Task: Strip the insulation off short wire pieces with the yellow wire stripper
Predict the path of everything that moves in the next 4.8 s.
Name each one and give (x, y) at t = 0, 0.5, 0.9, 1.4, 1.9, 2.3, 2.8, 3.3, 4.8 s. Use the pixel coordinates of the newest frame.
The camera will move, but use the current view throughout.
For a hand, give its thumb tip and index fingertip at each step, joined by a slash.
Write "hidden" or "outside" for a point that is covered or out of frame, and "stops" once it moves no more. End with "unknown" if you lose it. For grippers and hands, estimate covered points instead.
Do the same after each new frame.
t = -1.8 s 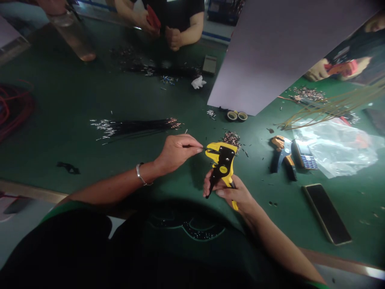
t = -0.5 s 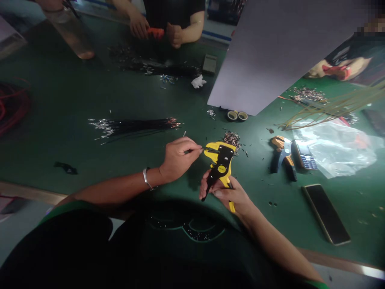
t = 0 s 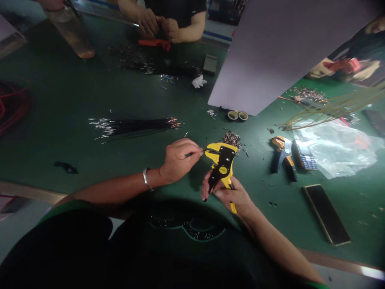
short black wire piece: (201, 151) (201, 152) (201, 152) (200, 151) (198, 150) (201, 149) (201, 149) (199, 148) (206, 163)
left hand: (203, 151)/(203, 155) (203, 152)/(203, 156) (203, 152)/(203, 155) (202, 150)/(203, 154) (201, 150)/(203, 154) (200, 149)/(199, 155) (198, 148)/(197, 154) (198, 147)/(196, 153) (209, 160)/(207, 164)
right hand: (217, 194)/(209, 178) (216, 192)/(212, 182) (215, 192)/(213, 185) (213, 191)/(214, 187) (212, 191)/(214, 186) (214, 189)/(215, 183) (218, 192)/(216, 180) (220, 197)/(216, 183) (216, 185)/(212, 168)

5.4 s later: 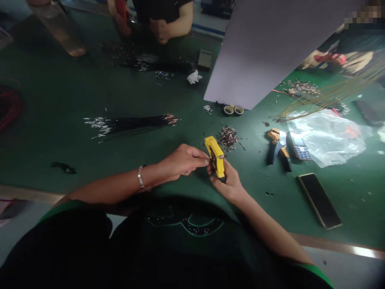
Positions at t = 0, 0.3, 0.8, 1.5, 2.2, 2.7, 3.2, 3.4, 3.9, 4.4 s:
yellow wire stripper: (217, 160) (211, 165) (208, 169) (216, 164) (210, 165) (208, 169) (214, 163) (217, 164) (213, 162) (213, 159)
left hand: (209, 162)/(213, 165) (209, 169)/(207, 173) (207, 170)/(202, 173) (207, 165)/(208, 168) (207, 168)/(210, 168) (205, 172)/(200, 173) (210, 166)/(211, 167) (209, 164)/(211, 166) (205, 163)/(208, 164) (202, 160)/(204, 162)
right hand: (211, 177)/(210, 168) (215, 179)/(213, 163) (214, 180)/(212, 167) (209, 182)/(208, 176) (212, 180)/(210, 171) (213, 183)/(210, 173) (211, 181)/(211, 177) (210, 180)/(211, 175) (211, 179)/(210, 174) (209, 176)/(210, 171)

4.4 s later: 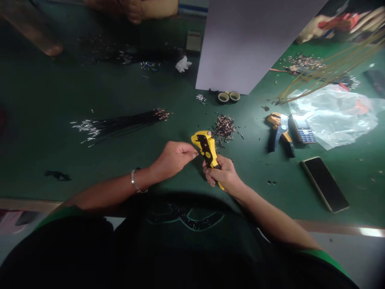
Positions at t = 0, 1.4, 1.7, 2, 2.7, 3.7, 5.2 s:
yellow wire stripper: (208, 153) (221, 146) (224, 145) (228, 146) (230, 146) (214, 157) (222, 152)
short black wire piece: (198, 153) (193, 145) (195, 146) (198, 142) (208, 144) hidden (211, 153)
left hand: (196, 155)/(199, 158) (195, 147)/(193, 147) (198, 147)/(195, 148) (201, 143)/(198, 145) (209, 145)/(208, 149) (217, 163)/(213, 165) (209, 154)/(212, 163)
right hand: (205, 171)/(206, 166) (218, 170)/(212, 157) (220, 170)/(212, 156) (222, 172)/(214, 156) (220, 169)/(215, 153) (219, 168)/(222, 147) (215, 170)/(212, 164)

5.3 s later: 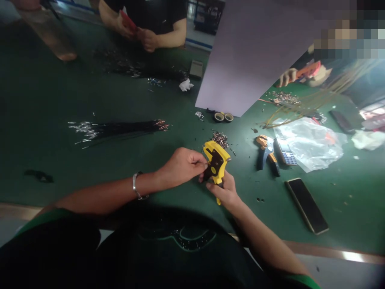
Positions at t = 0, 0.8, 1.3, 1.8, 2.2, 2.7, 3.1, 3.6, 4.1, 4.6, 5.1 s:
yellow wire stripper: (217, 166) (207, 172) (211, 170) (215, 169) (211, 173) (207, 177) (207, 176) (205, 174) (206, 172) (206, 171) (206, 169)
left hand: (204, 166)/(208, 176) (211, 172)/(207, 174) (209, 171)/(210, 176) (202, 170)/(205, 176) (206, 173)/(207, 178) (211, 174)/(203, 179) (211, 176)/(204, 179) (208, 174)/(201, 177) (202, 176)/(200, 178) (195, 175)/(196, 177) (198, 173)/(198, 174)
right hand: (207, 183)/(205, 176) (212, 180)/(215, 162) (211, 184)/(211, 169) (206, 184)/(202, 180) (209, 185)/(212, 168) (210, 183)/(212, 168) (210, 183)/(212, 170) (210, 183)/(211, 173) (210, 182)/(211, 172) (210, 182)/(210, 174) (210, 181)/(210, 174)

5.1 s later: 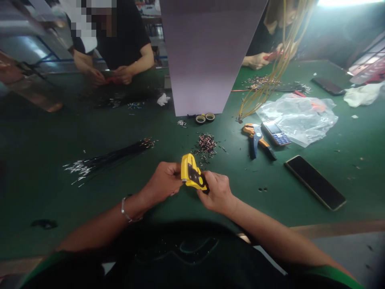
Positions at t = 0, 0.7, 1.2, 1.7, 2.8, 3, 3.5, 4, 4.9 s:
yellow wire stripper: (195, 176) (205, 165) (207, 162) (202, 170) (200, 175) (200, 175) (200, 177) (201, 177) (199, 171)
short black wire piece: hidden (191, 167) (183, 159) (178, 158) (176, 164) (176, 164) (175, 166) (176, 164) (175, 155)
left hand: (185, 184)/(185, 184) (188, 170)/(193, 170) (181, 161)/(184, 162) (175, 160)/(179, 162) (175, 166)/(178, 167) (174, 167)/(178, 168) (173, 168)/(177, 168) (173, 167)/(177, 168) (175, 160)/(177, 163)
right hand: (201, 187)/(199, 181) (200, 178)/(201, 176) (201, 181)/(199, 171) (202, 196)/(191, 181) (201, 201)/(190, 188) (200, 201)/(192, 190) (199, 202)/(193, 193) (196, 201)/(197, 196) (198, 195)/(196, 187)

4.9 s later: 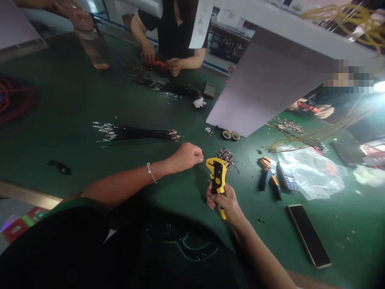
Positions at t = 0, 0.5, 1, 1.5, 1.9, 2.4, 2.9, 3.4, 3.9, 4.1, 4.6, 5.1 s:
yellow wire stripper: (218, 179) (219, 182) (216, 175) (219, 177) (216, 174) (217, 174) (216, 176) (222, 174) (224, 178) (218, 182) (211, 186) (203, 188)
short black wire piece: (203, 156) (203, 157) (201, 154) (204, 155) (202, 155) (206, 159) (201, 155) (197, 142) (194, 143) (193, 143) (190, 144) (187, 146)
left hand: (201, 160)/(202, 164) (201, 161)/(201, 164) (200, 160)/(200, 163) (199, 159)/(199, 163) (200, 159)/(200, 163) (201, 159)/(200, 165) (199, 158)/(199, 163) (194, 141)/(196, 144) (176, 158)/(179, 164) (187, 154)/(192, 156) (191, 144)/(196, 143) (191, 151)/(193, 155)
right hand: (210, 199)/(211, 191) (210, 198)/(211, 190) (210, 197)/(211, 188) (210, 196)/(211, 188) (210, 195)/(211, 186) (211, 193)/(212, 185) (209, 194)/(210, 186) (212, 193)/(213, 184) (212, 196)/(214, 188) (208, 200)/(209, 192) (202, 205)/(204, 198) (199, 209)/(198, 199)

